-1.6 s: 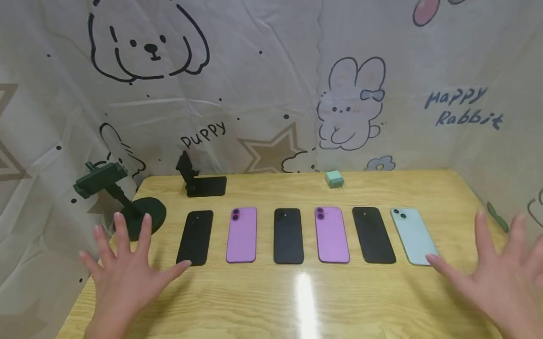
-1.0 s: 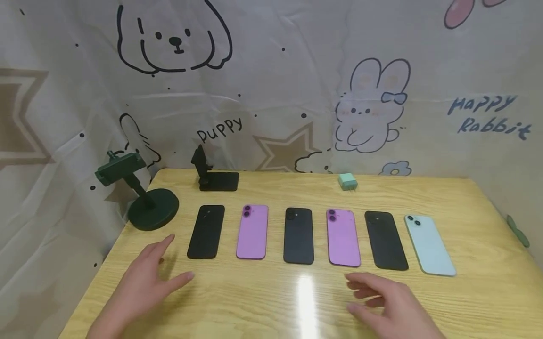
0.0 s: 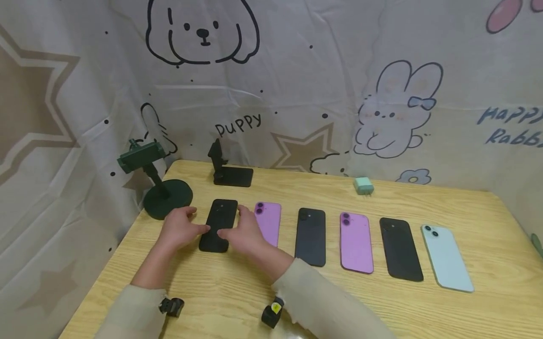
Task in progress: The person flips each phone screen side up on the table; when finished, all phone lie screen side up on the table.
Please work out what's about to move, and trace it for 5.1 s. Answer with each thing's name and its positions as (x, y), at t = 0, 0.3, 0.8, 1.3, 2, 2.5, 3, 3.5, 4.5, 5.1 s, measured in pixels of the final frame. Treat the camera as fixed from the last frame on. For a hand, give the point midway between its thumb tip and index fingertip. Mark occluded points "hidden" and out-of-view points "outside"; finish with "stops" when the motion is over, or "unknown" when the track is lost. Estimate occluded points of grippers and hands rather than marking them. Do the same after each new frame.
left hand: (203, 217) (205, 218) (208, 218) (210, 218) (214, 204) (219, 209) (210, 205) (212, 213) (211, 216) (218, 212)
right hand: (230, 215) (231, 214) (231, 213) (230, 215) (217, 210) (217, 209) (231, 211) (234, 214) (233, 216) (239, 214)

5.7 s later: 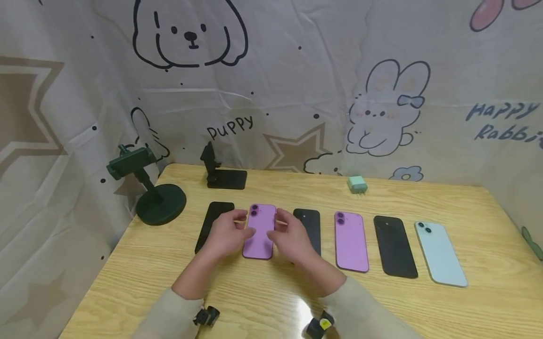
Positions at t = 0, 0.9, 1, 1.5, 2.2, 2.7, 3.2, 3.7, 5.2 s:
purple smartphone: (260, 231) (262, 231) (262, 231) (262, 224) (263, 217) (261, 221) (262, 228) stops
left hand: (251, 218) (251, 224) (252, 225) (253, 216) (260, 213) (252, 210) (252, 218) (251, 221) (295, 225)
right hand: (271, 218) (274, 223) (273, 224) (271, 221) (260, 211) (271, 214) (275, 219) (275, 222) (322, 227)

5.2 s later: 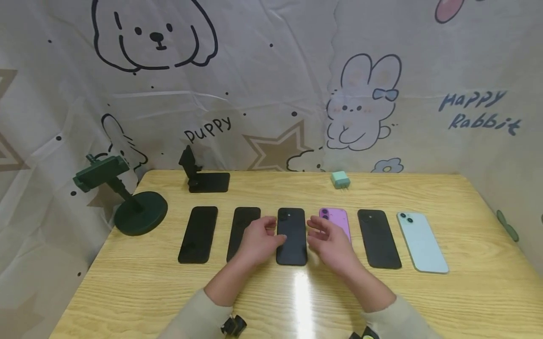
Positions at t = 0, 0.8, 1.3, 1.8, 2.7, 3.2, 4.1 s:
dark navy smartphone: (292, 236) (294, 232) (295, 227) (293, 225) (293, 229) (291, 231) (290, 236)
left hand: (280, 225) (278, 230) (282, 224) (288, 216) (278, 217) (279, 223) (277, 225)
right hand: (307, 225) (306, 226) (303, 226) (292, 219) (306, 221) (307, 224) (306, 228)

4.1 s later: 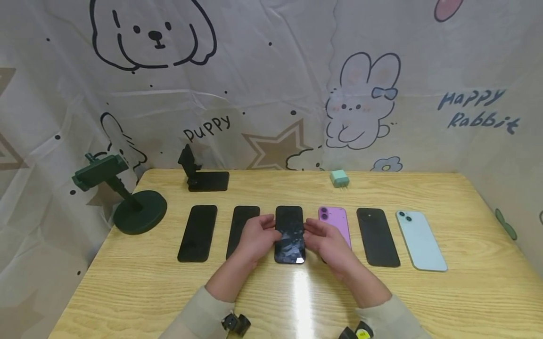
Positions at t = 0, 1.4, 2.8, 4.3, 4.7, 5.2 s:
left hand: (277, 223) (320, 221) (333, 221) (318, 220) (352, 224) (364, 222)
right hand: (305, 226) (350, 221) (338, 220) (349, 226) (383, 223) (384, 226)

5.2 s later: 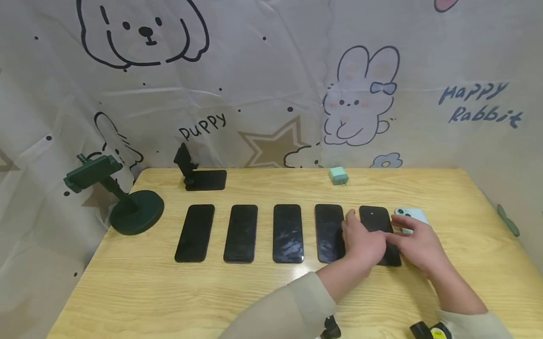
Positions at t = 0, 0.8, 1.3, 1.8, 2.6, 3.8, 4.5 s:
black smartphone: (378, 232) (382, 224) (388, 221) (382, 230) (378, 234) (371, 230) (371, 230)
light blue smartphone: (413, 221) (413, 221) (413, 221) (413, 221) (413, 221) (413, 221) (455, 235)
left hand: (363, 220) (375, 214) (374, 218) (364, 222) (362, 224) (417, 225) (410, 228)
right hand: (383, 224) (382, 219) (390, 213) (391, 221) (387, 226) (429, 228) (432, 231)

